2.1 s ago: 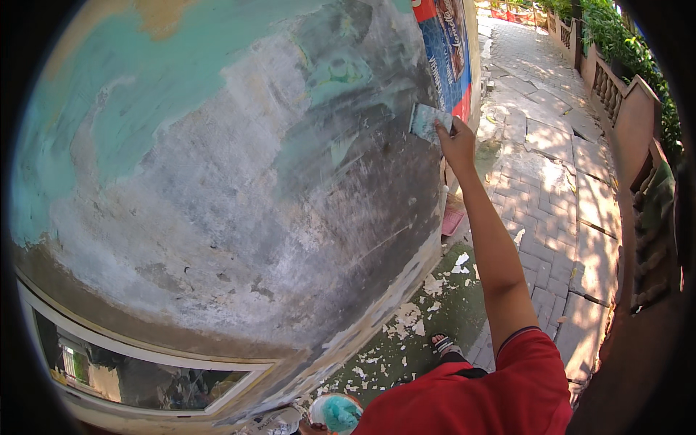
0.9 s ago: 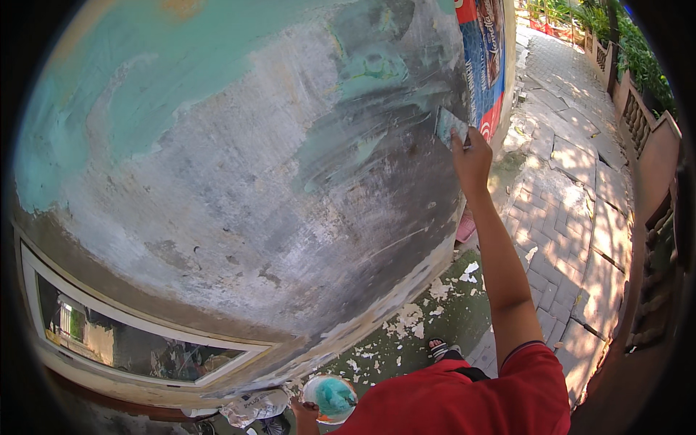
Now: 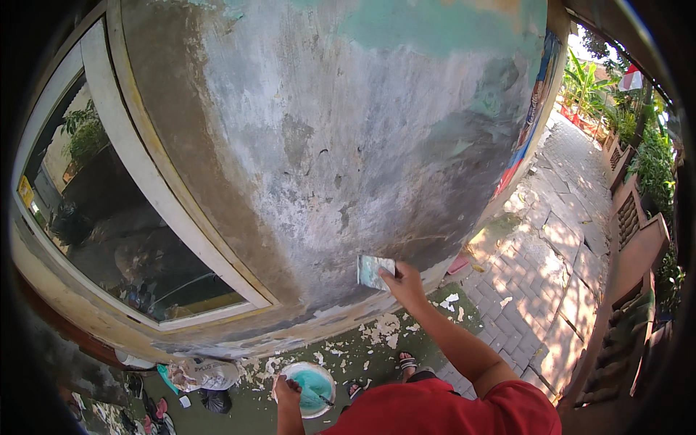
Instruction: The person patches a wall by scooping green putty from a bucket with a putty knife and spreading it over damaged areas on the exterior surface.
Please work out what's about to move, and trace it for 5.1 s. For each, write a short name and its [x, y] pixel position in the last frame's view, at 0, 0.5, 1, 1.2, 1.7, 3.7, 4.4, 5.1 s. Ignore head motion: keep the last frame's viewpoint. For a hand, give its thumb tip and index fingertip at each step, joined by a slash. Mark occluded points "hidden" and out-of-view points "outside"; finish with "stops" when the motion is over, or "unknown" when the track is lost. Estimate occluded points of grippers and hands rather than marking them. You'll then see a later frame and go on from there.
putty knife: [375, 272] [438, 334] [458, 343] [471, 345] [485, 346] hidden [359, 324] [340, 326]
orange bucket of green putty: [304, 389] [309, 372] [349, 361] [375, 362] [437, 362] [402, 362] [334, 345] [299, 347]
left hand: [283, 376]/[287, 381] [295, 364]/[294, 362] [332, 357]/[320, 340] [358, 353]/[350, 338] [420, 339]/[425, 335] [393, 317]/[401, 320] [312, 310]/[325, 314] [284, 318]/[293, 317]
right hand: [385, 273]/[392, 276] [440, 333]/[441, 331] [464, 343]/[461, 340] [476, 345]/[473, 342] [495, 349]/[499, 346] [392, 333]/[391, 325] [365, 320]/[361, 319] [350, 321]/[343, 321]

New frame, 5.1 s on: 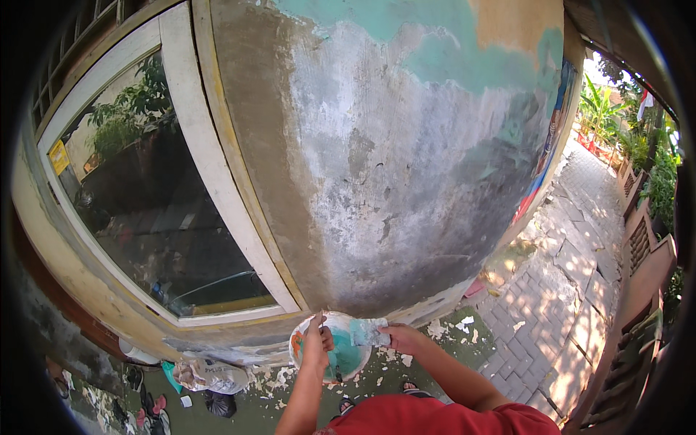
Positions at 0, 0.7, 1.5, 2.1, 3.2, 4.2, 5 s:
putty knife: [370, 332] [380, 327] [425, 275] [452, 265] [461, 272] [460, 265] [468, 257]
orange bucket of green putty: [332, 347] [348, 351] [339, 357] [309, 375] [310, 378] [323, 379] [331, 373]
left hand: [320, 318]/[328, 319] [325, 326]/[329, 329] [309, 333]/[316, 337] [280, 354]/[286, 358] [274, 364]/[281, 368] [287, 366]/[295, 369] [300, 361]/[306, 365]
right hand: [380, 327]/[372, 328] [391, 324]/[383, 321] [436, 280]/[431, 274] [460, 272]/[457, 268] [464, 276]/[463, 275] [454, 274]/[457, 270] [461, 264]/[467, 260]

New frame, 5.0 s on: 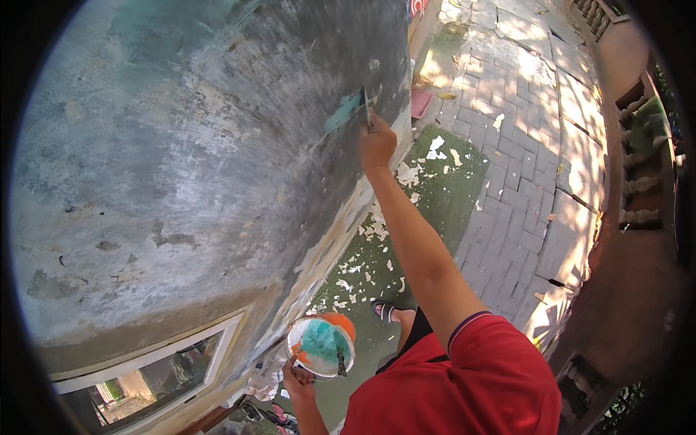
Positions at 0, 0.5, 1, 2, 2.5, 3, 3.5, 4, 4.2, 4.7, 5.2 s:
putty knife: [367, 109] [367, 133] [318, 181] [302, 167] [367, 115] [294, 226] [336, 291] [334, 287] [334, 289] [340, 281] [378, 164]
orange bucket of green putty: [322, 345] [326, 344] [329, 341] [330, 340] [331, 334] [337, 320] [331, 297] [328, 291] [329, 294] [333, 284] [338, 273]
left hand: [286, 361]/[296, 356] [290, 360]/[300, 355] [293, 355]/[303, 350] [298, 354]/[307, 350] [302, 350]/[309, 345] [308, 331]/[317, 328] [293, 309]/[322, 299] [292, 302]/[323, 291] [294, 303]/[326, 291] [289, 296]/[320, 282] [284, 297]/[313, 282]
right hand: [364, 125]/[368, 113] [363, 150]/[369, 133] [323, 195]/[327, 174] [303, 179]/[308, 157] [361, 128]/[369, 113] [302, 243]/[304, 230] [349, 286]/[350, 284] [342, 286]/[343, 283] [341, 289]/[343, 287] [343, 276]/[351, 274] [389, 166]/[386, 165]

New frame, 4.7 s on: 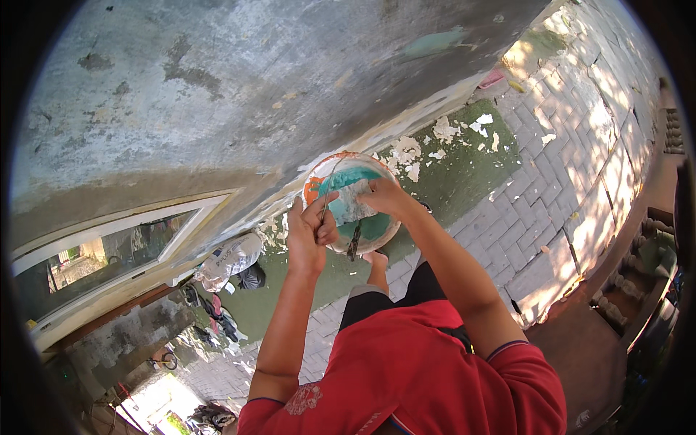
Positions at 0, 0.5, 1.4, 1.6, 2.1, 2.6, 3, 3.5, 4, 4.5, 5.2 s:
putty knife: [352, 201] [451, 108] [485, 70] [450, 49] [484, 55] [479, 70] [429, 75] [435, 68] [461, 52] [483, 66] [483, 73]
orange bucket of green putty: [352, 203] [359, 193] [366, 215] [371, 211] [370, 213] [372, 215] [370, 219] [363, 221] [363, 222] [359, 227] [357, 228]
left hand: [298, 197]/[338, 195] [290, 195]/[327, 192] [310, 214]/[337, 217] [315, 211]/[341, 216] [321, 212]/[343, 218] [325, 216]/[346, 222] [325, 218]/[345, 224] [320, 224]/[339, 228] [320, 228]/[338, 231] [319, 232]/[336, 235] [318, 236]/[334, 238]
right hand: [358, 198]/[365, 199] [461, 116]/[457, 113] [477, 73]/[485, 66] [443, 62]/[455, 50] [473, 65]/[483, 56] [469, 77]/[480, 68] [425, 86]/[442, 70] [425, 82]/[437, 70] [447, 65]/[462, 54] [470, 74]/[482, 66] [471, 78]/[483, 71]

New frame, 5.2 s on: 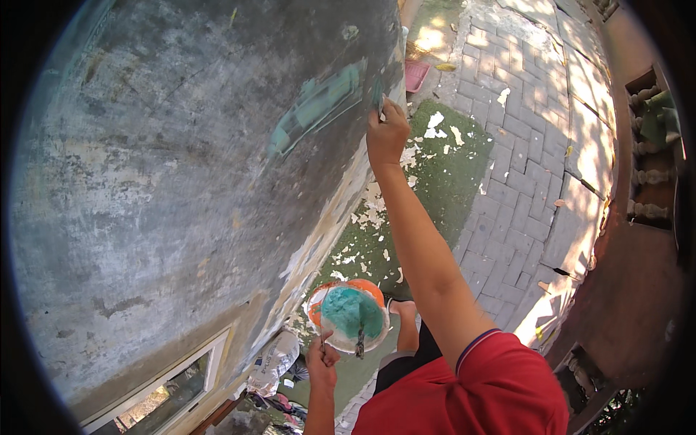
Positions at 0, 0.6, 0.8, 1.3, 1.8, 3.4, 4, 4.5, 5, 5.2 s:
putty knife: [378, 98] [275, 214] [340, 141] [249, 237] [234, 225] [337, 151] [320, 195] [349, 112] [285, 225] [373, 129]
orange bucket of green putty: [348, 315] [342, 326] [342, 324] [327, 342] [303, 359] [312, 353] [314, 352] [328, 335] [324, 337] [321, 340]
left hand: [315, 339]/[331, 334] [314, 342]/[329, 337] [312, 346]/[327, 340] [296, 355]/[310, 349] [283, 365]/[294, 361] [287, 364]/[297, 360] [291, 363]/[300, 360] [300, 356]/[310, 351] stops
right hand: [369, 112]/[377, 95] [282, 227]/[285, 200] [330, 162]/[336, 139] [258, 255]/[258, 231] [236, 236]/[233, 212] [325, 169]/[335, 157] [318, 214]/[323, 200] [343, 128]/[348, 118] [291, 236]/[293, 218] [368, 143]/[372, 141]

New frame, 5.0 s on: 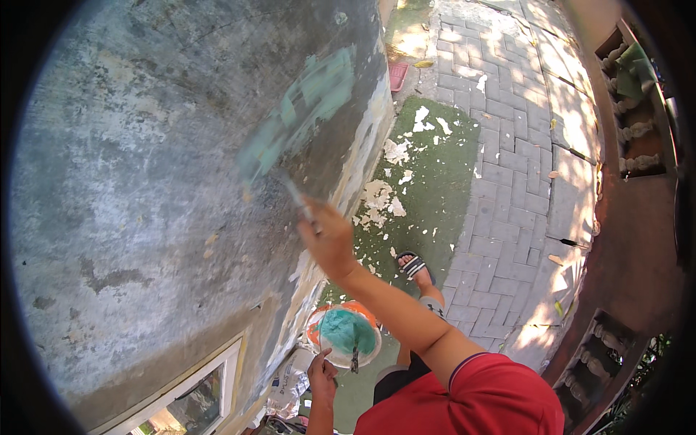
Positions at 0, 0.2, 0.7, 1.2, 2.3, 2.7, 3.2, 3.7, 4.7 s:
putty knife: [298, 199] [375, 105] [278, 191] [348, 41] [300, 370] [300, 369] [301, 367] [301, 365] [300, 215]
orange bucket of green putty: [344, 335] [341, 339] [345, 336] [345, 331] [290, 412] [285, 434] [287, 434] [285, 409] [307, 368]
left hand: [321, 355]/[330, 350] [321, 358]/[329, 353] [324, 353]/[332, 349] [325, 353]/[334, 347] [254, 409]/[278, 398] [243, 427]/[269, 416] [241, 427]/[268, 413] [235, 407]/[261, 391] [264, 382]/[283, 371]
right hand: [305, 211]/[307, 190] [372, 117]/[376, 117] [284, 211]/[286, 184] [345, 64]/[351, 56] [305, 372]/[308, 365] [295, 393]/[294, 382] [293, 375]/[292, 360] [296, 365]/[299, 353] [313, 217]/[308, 209]

